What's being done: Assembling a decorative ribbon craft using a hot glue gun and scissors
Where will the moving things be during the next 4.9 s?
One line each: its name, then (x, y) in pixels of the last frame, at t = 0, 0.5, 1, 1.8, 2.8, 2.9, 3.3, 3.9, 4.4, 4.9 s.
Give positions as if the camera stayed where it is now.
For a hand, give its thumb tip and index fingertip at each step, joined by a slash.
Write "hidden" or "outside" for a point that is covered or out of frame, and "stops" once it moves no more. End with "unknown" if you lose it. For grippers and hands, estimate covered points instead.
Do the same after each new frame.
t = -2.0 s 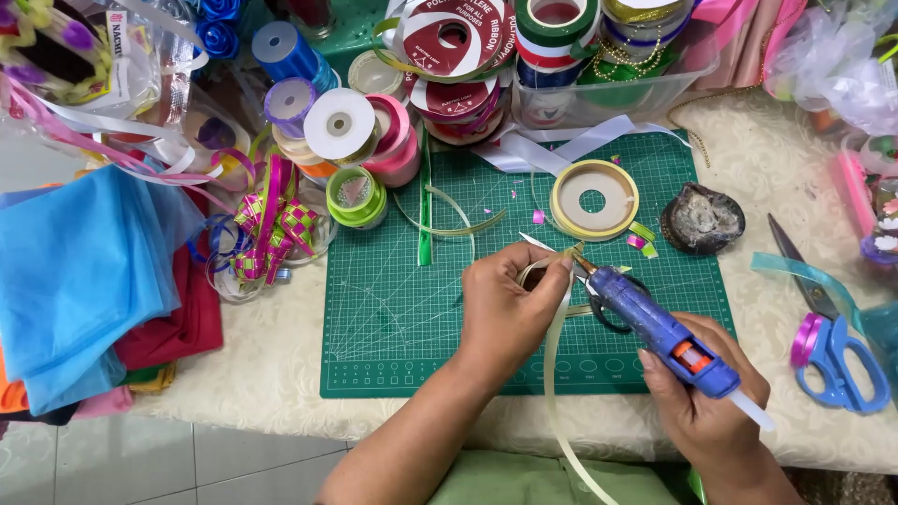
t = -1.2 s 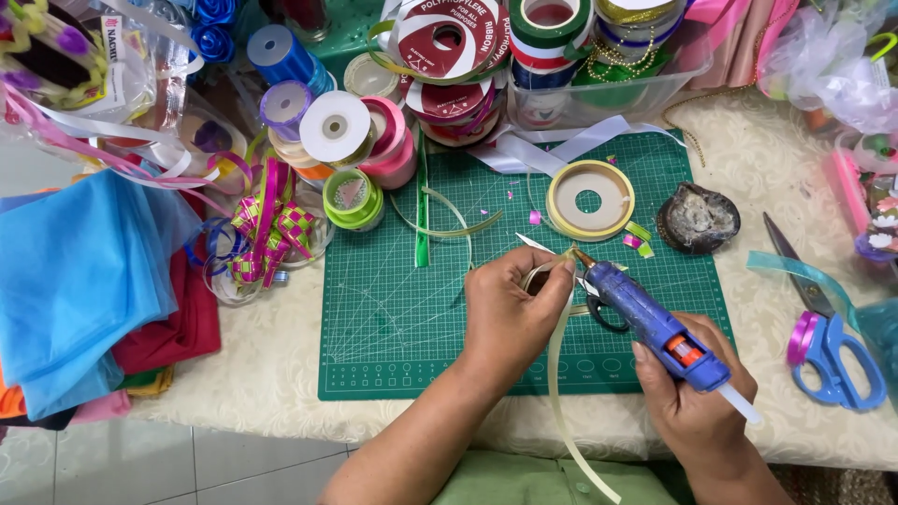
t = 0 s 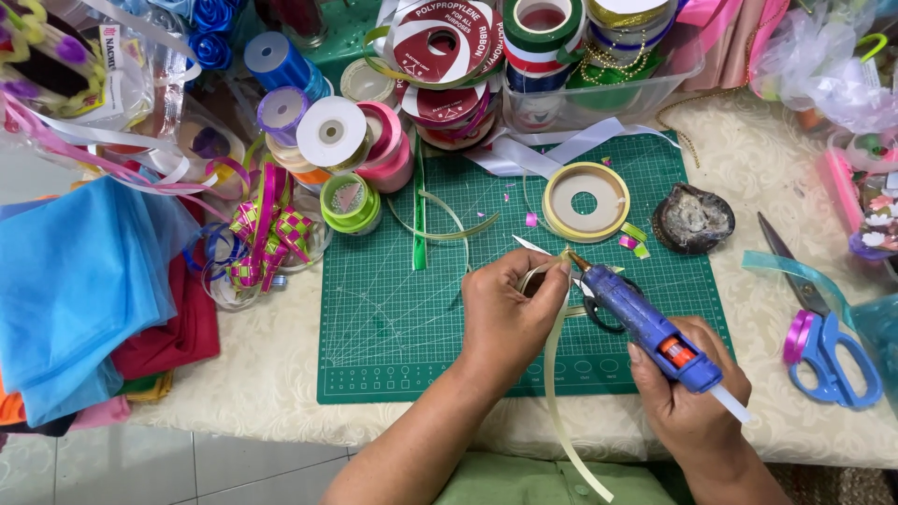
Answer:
blue hot glue gun: (648, 325) (649, 324) (712, 304) (764, 259) stops
pale gold ribbon strip: (551, 344) (551, 343) (544, 336) (552, 342) (573, 352) (572, 352) (564, 347) (557, 355) (581, 318) (578, 321)
left hand: (563, 265)/(566, 274) (562, 264)/(566, 271) (551, 253)/(549, 264) (565, 274)/(563, 288) (594, 310)/(596, 310) (587, 305)/(590, 306) (584, 323)/(585, 336) (470, 247)/(466, 222) (576, 315)/(560, 266) (566, 307)/(550, 284)
right hand: (638, 350)/(656, 335) (637, 352)/(655, 336) (697, 324)/(716, 319) (813, 325)/outside (596, 291)/(586, 301) (593, 290)/(583, 297) (603, 308)/(573, 296) (608, 322)/(597, 317) (593, 317)/(602, 286) (585, 320)/(589, 311)

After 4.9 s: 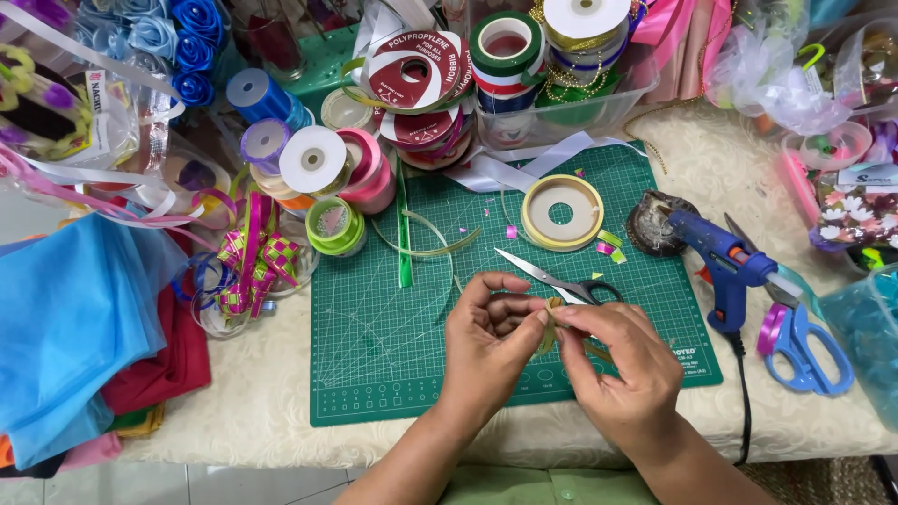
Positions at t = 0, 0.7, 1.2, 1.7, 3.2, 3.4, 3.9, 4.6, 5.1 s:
blue hot glue gun: (724, 258) (724, 258) (722, 251) (665, 362) (626, 362) (627, 363) (628, 363) (634, 360) (624, 359)
pale gold ribbon strip: (553, 325) (558, 344) (533, 336) (551, 341) (550, 329) stops
left hand: (542, 313)/(526, 292) (525, 300)/(511, 267) (535, 309)/(527, 269) (529, 299)/(526, 276) stops
right hand: (559, 324)/(561, 315) (828, 360)/(796, 355) (710, 277)/(723, 293) (651, 383)/(656, 364) (620, 379)/(630, 358) (620, 381)/(633, 358) (621, 383)/(634, 358) (626, 377)/(636, 357) (618, 379)/(629, 355)

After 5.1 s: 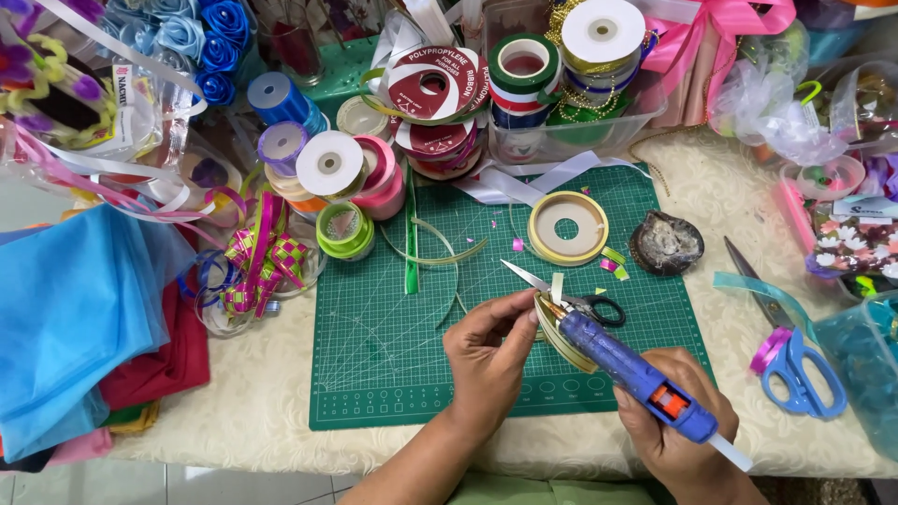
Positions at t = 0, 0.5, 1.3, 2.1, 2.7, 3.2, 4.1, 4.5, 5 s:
blue hot glue gun: (631, 372) (647, 368) (729, 263) stops
pale gold ribbon strip: (557, 338) (561, 331) (563, 320) (559, 314) (551, 314) (541, 320) (527, 270) (483, 207) (452, 235)
left hand: (538, 315)/(534, 293) (540, 317)/(537, 295) (537, 307)/(510, 257) (553, 323)/(523, 269) (547, 324)/(524, 270) (537, 321)/(506, 263) (527, 257)/(472, 183) (446, 186)/(378, 138) (469, 285)/(492, 244)
right hand: (622, 392)/(633, 369) (632, 386)/(648, 365) (718, 285)/(725, 280) (551, 334)/(557, 293) (559, 318)/(555, 311) (550, 320)/(547, 321) (535, 262)/(526, 263) (523, 250)/(534, 215) (578, 310)/(576, 287)

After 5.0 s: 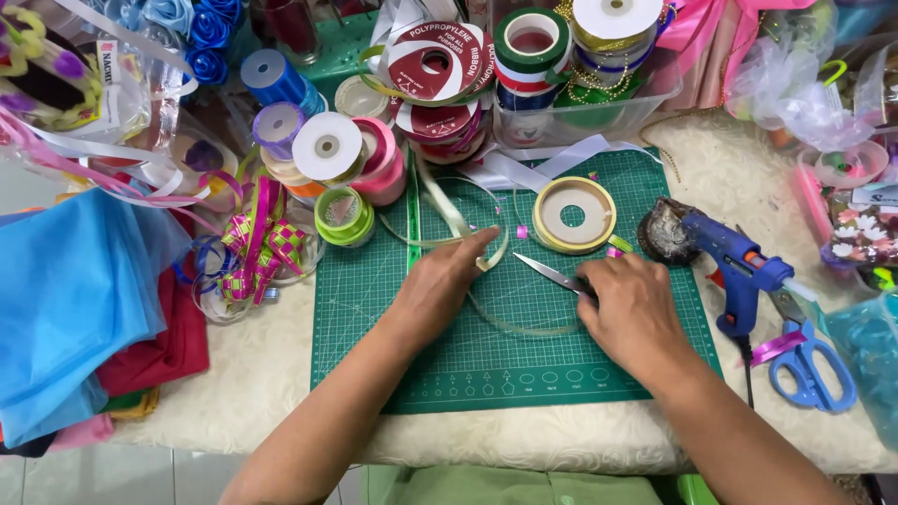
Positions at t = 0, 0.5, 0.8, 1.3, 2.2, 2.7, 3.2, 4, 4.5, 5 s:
pale gold ribbon strip: (455, 222) (472, 245) (472, 245) (472, 245) hidden hidden hidden hidden hidden hidden
pale gold ribbon strip: (516, 330) (516, 330) (516, 330) (483, 337) (496, 233) (479, 227) (485, 230) (494, 225) (501, 221) (474, 259)
black-handled scissors: (575, 286) (585, 253) (586, 263) stops
left hand: (471, 273)/(495, 231) (452, 262)/(460, 217) (426, 262)/(439, 216) (426, 275)/(449, 312) (503, 211)/(510, 217) (499, 213)/(497, 203) (505, 217)/(500, 205) (492, 213)/(501, 215) (495, 216)/(500, 211) (497, 220)/(495, 213)
right hand: (583, 299)/(581, 276) (545, 269)/(530, 257) (504, 272)/(482, 261) (515, 334)/(520, 332) (494, 277)/(494, 280) (486, 281)/(483, 275) (475, 286)/(470, 273) (509, 264)/(503, 258) (518, 260)/(512, 253) (772, 395)/(773, 358)

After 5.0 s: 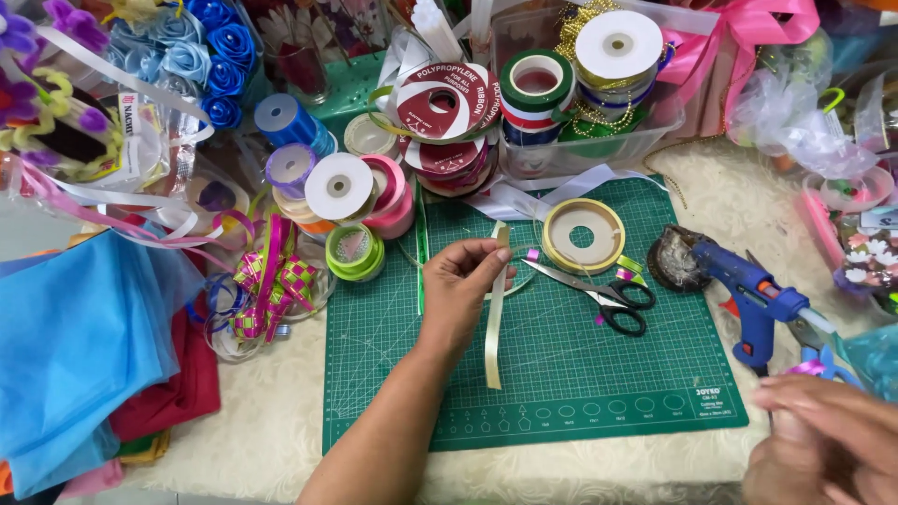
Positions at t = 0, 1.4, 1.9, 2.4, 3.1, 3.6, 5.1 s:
blue hot glue gun: (749, 289) (629, 357) (629, 355) (627, 355) (631, 359) (631, 356) (744, 296)
pale gold ribbon strip: (495, 311) (524, 280) (529, 283) (529, 283) (530, 286) (530, 285) (486, 298)
left hand: (507, 254)/(505, 248) (510, 275)/(512, 273) (517, 278)/(519, 276) (520, 278)/(522, 278) (520, 278)/(522, 279) (521, 279)/(523, 278) (466, 231)/(458, 231)
right hand: (795, 432)/(793, 394) (618, 377)/(622, 357) (617, 376)/(625, 365) (617, 376)/(627, 360) (619, 378)/(630, 364) (620, 376)/(632, 360) (517, 348)/(489, 318)

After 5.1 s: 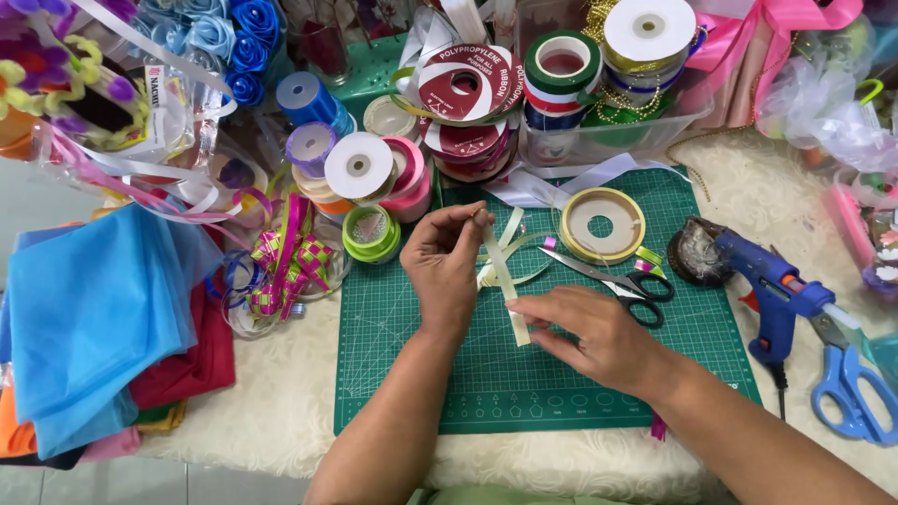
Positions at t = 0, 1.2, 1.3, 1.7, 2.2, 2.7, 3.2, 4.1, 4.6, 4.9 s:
pale gold ribbon strip: (504, 281) (542, 278) (542, 278) (543, 280) (545, 282) (545, 282) (545, 282) (547, 283) (570, 240) (563, 240)
left hand: (486, 213)/(477, 212) (536, 251)/(543, 259) (536, 251)/(542, 259) (540, 253)/(545, 260) (543, 255)/(548, 263) (546, 252)/(551, 260) (546, 253)/(553, 261) (550, 255)/(557, 263) (567, 268)/(548, 225) (561, 265)/(541, 220)
right hand: (533, 332)/(506, 300) (555, 292)/(551, 290) (555, 291)/(551, 287) (552, 290)/(549, 290) (553, 287)/(551, 286) (549, 285)/(546, 275) (549, 285)/(548, 278) (558, 286)/(555, 281) (576, 254)/(572, 250) (573, 257)/(567, 251)

